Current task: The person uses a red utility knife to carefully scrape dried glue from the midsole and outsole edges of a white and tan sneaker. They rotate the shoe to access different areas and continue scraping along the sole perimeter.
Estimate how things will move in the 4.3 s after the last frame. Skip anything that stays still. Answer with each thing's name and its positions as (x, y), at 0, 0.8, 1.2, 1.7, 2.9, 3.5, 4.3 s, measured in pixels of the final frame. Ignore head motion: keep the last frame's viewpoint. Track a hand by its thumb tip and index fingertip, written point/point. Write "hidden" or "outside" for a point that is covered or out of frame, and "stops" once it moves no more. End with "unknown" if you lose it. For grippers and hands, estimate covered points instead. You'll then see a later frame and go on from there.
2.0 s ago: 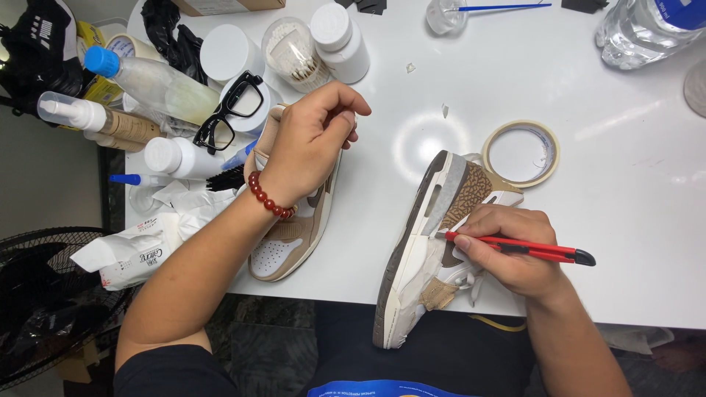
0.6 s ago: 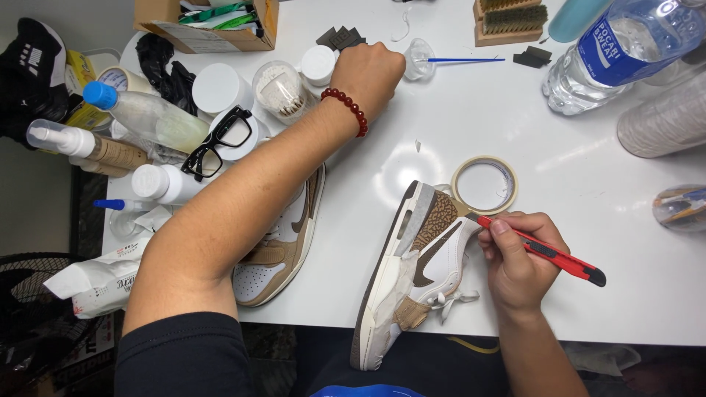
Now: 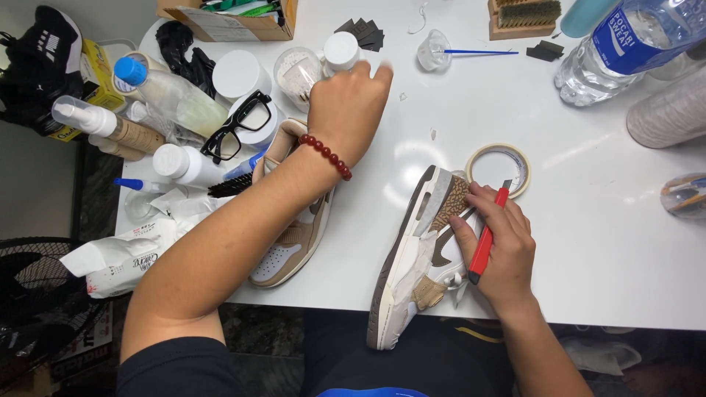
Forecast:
white and tan sneaker with taped midsole: (425, 251) (422, 253) (437, 272) (456, 298) (440, 288) (445, 293) (491, 300)
red utility knife: (489, 234) (501, 264) (518, 311) (544, 363) (523, 357) (541, 361) outside
left hand: (368, 88)/(374, 78) (378, 162)/(366, 165) (396, 274)/(394, 217) (416, 343)/(394, 269) (454, 372)/(376, 258) (467, 374)/(377, 272) (478, 333)/(414, 301)
right hand: (451, 223)/(471, 198) (464, 240)/(485, 245) (478, 283)/(505, 290) (497, 342)/(530, 344) (453, 316)/(492, 294) (464, 321)/(510, 297) (503, 367)/(600, 374)

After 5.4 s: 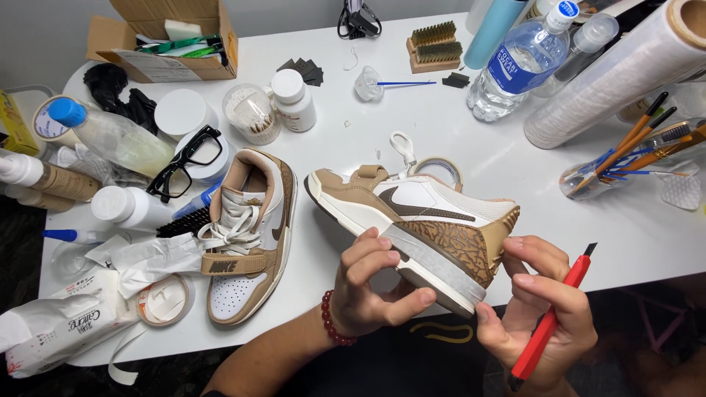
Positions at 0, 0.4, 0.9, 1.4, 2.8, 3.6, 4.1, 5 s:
white and tan sneaker with taped midsole: (417, 234) (412, 231) (427, 234) (431, 269) (310, 295) (307, 302) stops
red utility knife: (552, 318) (553, 332) (560, 340) (546, 298) (420, 294) (402, 311) (396, 313) (398, 331)
left hand: (425, 274)/(428, 292) (428, 279)/(448, 317) (423, 276)/(425, 289) (424, 380)/(403, 384) (257, 286)/(344, 262) (252, 296)/(342, 269) (252, 297)/(342, 272) (256, 305)/(342, 274)
right hand: (470, 303)/(522, 273) (472, 302)/(518, 286) (466, 335)/(522, 288) (475, 362)/(533, 210) (392, 298)/(400, 276) (394, 302)/(410, 293) (386, 305)/(401, 296) (395, 342)/(388, 327)

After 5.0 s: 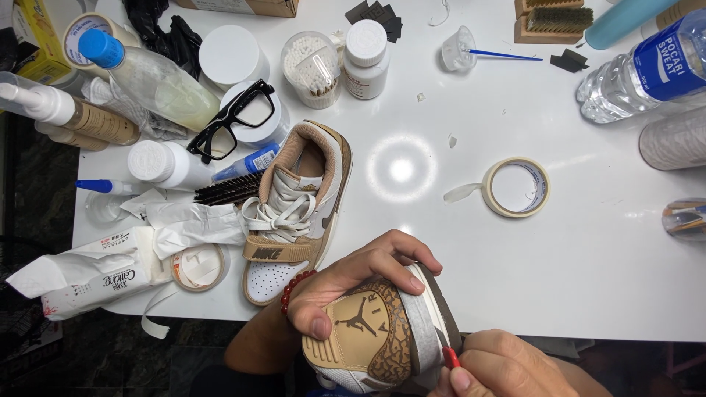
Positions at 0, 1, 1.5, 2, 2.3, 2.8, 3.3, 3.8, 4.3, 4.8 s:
red utility knife: (455, 364) (456, 360) (457, 359) (451, 363) (449, 369) (451, 373) (451, 375) (452, 371) (450, 374) (450, 378)
right hand: (447, 372)/(445, 358) (451, 362)/(454, 353) (454, 360)/(453, 352) (452, 371)/(452, 358) (443, 372)/(439, 358) (447, 358)/(463, 365) (456, 372)/(465, 375) (453, 379)/(445, 366) (451, 369)/(462, 369) (447, 371)/(462, 373)

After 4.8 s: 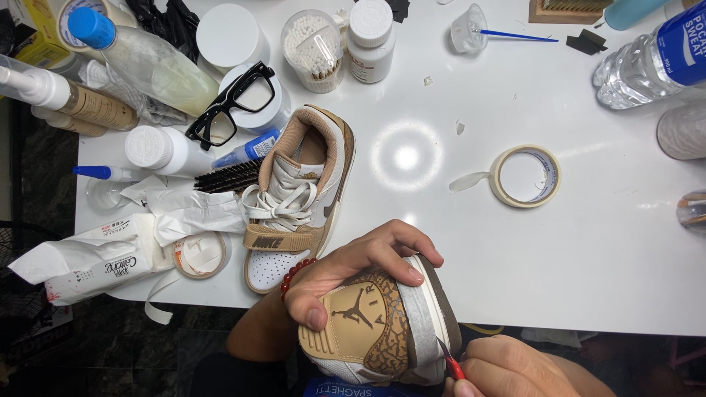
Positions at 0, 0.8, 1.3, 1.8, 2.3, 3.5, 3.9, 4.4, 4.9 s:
white and tan sneaker with taped midsole: (375, 322) (374, 318) (373, 319) (388, 365) outside outside outside (391, 393) (387, 394)
red utility knife: (458, 372) (454, 378) (461, 384) (476, 388) outside outside outside outside outside
left hand: (312, 314)/(415, 286) (313, 307)/(410, 282) (310, 308)/(408, 283) (323, 386)/(425, 321) outside/(429, 362) outside/(426, 357) outside/(424, 350) outside/(420, 342) outside/(419, 341)
right hand: (454, 364)/(470, 367) (448, 367)/(465, 374) (464, 387)/(478, 383) (475, 382)/(485, 380) outside outside outside outside outside

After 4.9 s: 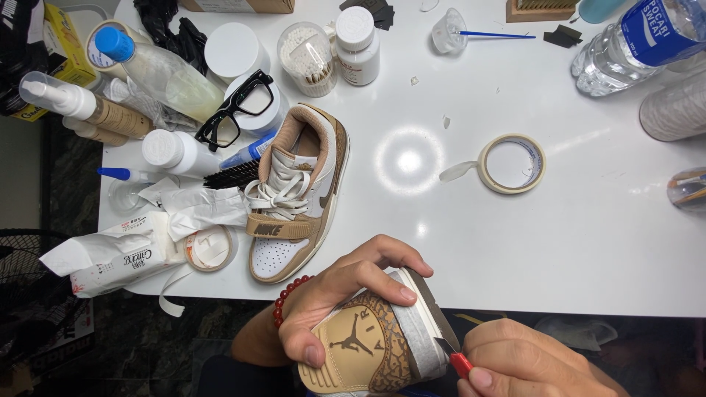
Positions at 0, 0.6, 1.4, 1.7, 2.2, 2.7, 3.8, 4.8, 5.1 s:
red utility knife: (466, 368) (460, 376) (460, 380) (460, 379) (464, 372) (467, 368) (504, 372) (504, 371) (529, 354)
left hand: (313, 352)/(408, 299) (314, 351)/(407, 298) (310, 344)/(402, 295) (309, 341)/(403, 291) (312, 335)/(400, 293) (309, 341)/(402, 292) (310, 330)/(402, 292) (310, 328)/(400, 285) (312, 327)/(401, 285)
right hand: (459, 383)/(467, 358) (454, 374)/(466, 372) (453, 374)/(474, 378) (458, 369)/(476, 374) (461, 381)/(471, 357) (454, 371)/(468, 355) (458, 357)/(468, 341) (462, 352)/(472, 343) (479, 346)/(484, 336)

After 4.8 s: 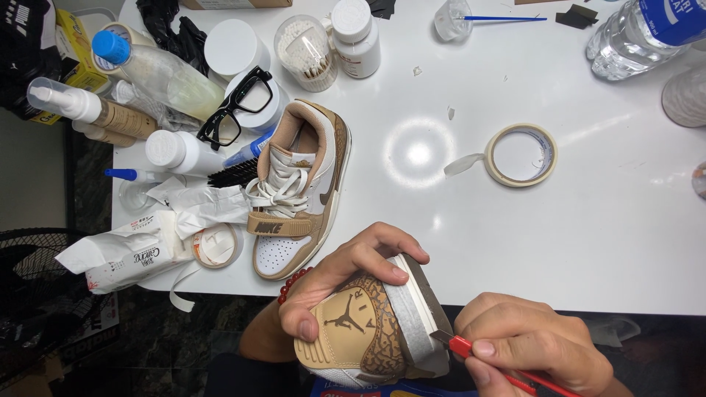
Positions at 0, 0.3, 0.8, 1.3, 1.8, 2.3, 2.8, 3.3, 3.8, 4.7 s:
red utility knife: (505, 371) (535, 353) (538, 354) (537, 352) (536, 327) (539, 355) (536, 321) (521, 350) (513, 344) (586, 279)
left hand: (306, 324)/(400, 281) (308, 323)/(401, 281) (306, 320)/(400, 276) (306, 318)/(400, 277) (307, 317)/(402, 276) (308, 313)/(401, 274) (309, 314)/(403, 274) (316, 316)/(406, 266) (322, 322)/(412, 275) (309, 300)/(405, 269)
right hand: (463, 350)/(471, 341) (483, 343)/(487, 333) (481, 336)/(482, 326) (480, 341)/(484, 329) (481, 325)/(480, 318) (477, 339)/(482, 330) (480, 327)/(480, 324) (443, 341)/(473, 338) (440, 319)/(477, 324) (522, 246)/(543, 251)

